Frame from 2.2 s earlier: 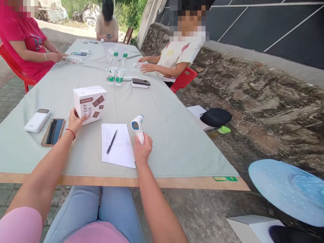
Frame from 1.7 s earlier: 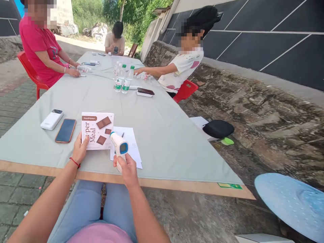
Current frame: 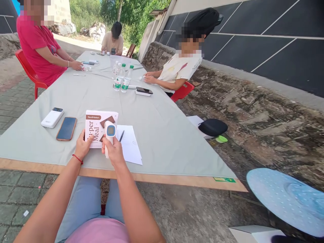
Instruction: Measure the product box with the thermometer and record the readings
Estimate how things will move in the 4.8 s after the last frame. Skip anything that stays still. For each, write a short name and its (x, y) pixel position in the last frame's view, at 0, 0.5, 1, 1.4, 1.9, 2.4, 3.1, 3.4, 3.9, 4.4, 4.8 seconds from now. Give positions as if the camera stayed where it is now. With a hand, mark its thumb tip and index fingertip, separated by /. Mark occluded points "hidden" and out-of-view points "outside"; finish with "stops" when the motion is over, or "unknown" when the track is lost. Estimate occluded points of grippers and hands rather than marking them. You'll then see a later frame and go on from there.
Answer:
white and brown Super Meal box: (100, 128) (99, 128) (100, 128) (98, 127) (92, 107) (93, 109) (95, 112) stops
white and blue infrared thermometer: hidden (110, 136) (134, 144) (136, 150) (144, 140) (151, 144) (148, 143) stops
black pen: (122, 136) (122, 136) (122, 136) (122, 136) (122, 136) (122, 136) (137, 138) (134, 142) (131, 141) stops
left hand: (94, 134)/(91, 130) (93, 134)/(91, 129) (95, 135)/(91, 129) (93, 134)/(89, 128) (90, 116)/(82, 111) unknown

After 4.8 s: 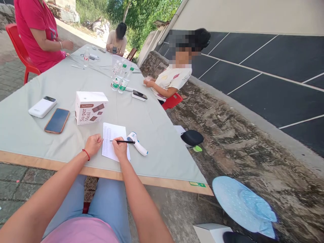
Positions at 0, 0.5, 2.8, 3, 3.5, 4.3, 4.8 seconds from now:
white and brown Super Meal box: (91, 107) (91, 107) hidden (89, 119) (93, 128) stops
white and blue infrared thermometer: (138, 144) (138, 144) (134, 138) (133, 139) (108, 142) (105, 135) (104, 135)
right hand: (114, 141)/(114, 142) (115, 141)/(114, 141) (130, 142)/(133, 142) (126, 142)/(125, 140) (102, 144)/(100, 145) (98, 138)/(97, 138) (98, 137)/(96, 138)

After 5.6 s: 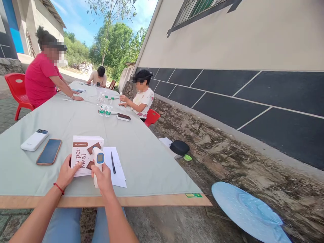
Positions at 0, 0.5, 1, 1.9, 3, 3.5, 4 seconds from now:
white and brown Super Meal box: (87, 155) (88, 155) (89, 158) hidden (83, 135) stops
white and blue infrared thermometer: (98, 162) (101, 163) (115, 162) (138, 168) (130, 165) stops
right hand: (92, 165)/(92, 166) (95, 166)/(94, 166) (111, 166)/(108, 168) (135, 170)/(133, 172) (113, 170)/(116, 164) unknown

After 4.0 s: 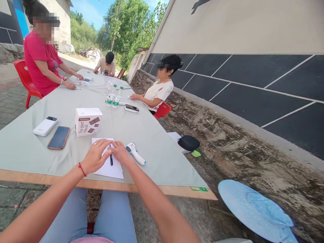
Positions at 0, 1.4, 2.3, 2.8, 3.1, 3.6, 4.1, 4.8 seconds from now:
left hand: (110, 149)/(114, 142) (99, 163)/(98, 153) stops
right hand: (112, 148)/(108, 148) (106, 157)/(106, 159) stops

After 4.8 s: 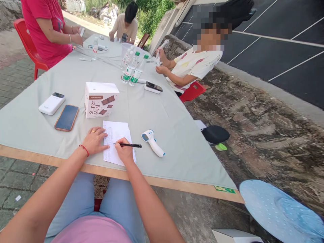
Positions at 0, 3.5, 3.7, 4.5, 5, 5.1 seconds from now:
white and brown Super Meal box: (101, 99) (119, 104) (119, 105) (98, 93) (100, 89) (100, 89)
white and blue infrared thermometer: (153, 143) hidden hidden (137, 120) (142, 124) (142, 124)
black pen: (128, 144) (126, 130) (126, 130) (126, 130) (126, 131) (124, 132)
left hand: (108, 147)/(107, 137) (112, 111)/(106, 105) (114, 112)/(108, 106) (97, 103)/(89, 98) (93, 101)/(86, 96) (101, 101)/(96, 95)

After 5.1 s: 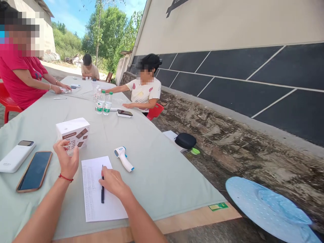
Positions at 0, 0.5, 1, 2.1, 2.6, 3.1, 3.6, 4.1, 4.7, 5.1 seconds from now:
black pen: (103, 184) (115, 164) (97, 190) (113, 168) (115, 165) (106, 173) (102, 172) (99, 172) stops
white sheet of paper: (101, 188) (101, 188) (100, 184) (101, 170) (99, 168) (97, 174) stops
left hand: (77, 147)/(70, 142) (84, 167)/(85, 160) (85, 168)/(88, 161) (86, 165)/(86, 159) (86, 166)/(87, 158) (90, 174)/(89, 163) stops
right hand: (103, 182)/(102, 179) (112, 168)/(114, 161) (95, 230)/(93, 197) (109, 174)/(109, 165) (113, 166)/(112, 160) (105, 170)/(104, 171) (99, 173)/(101, 174) (97, 174)/(98, 176) stops

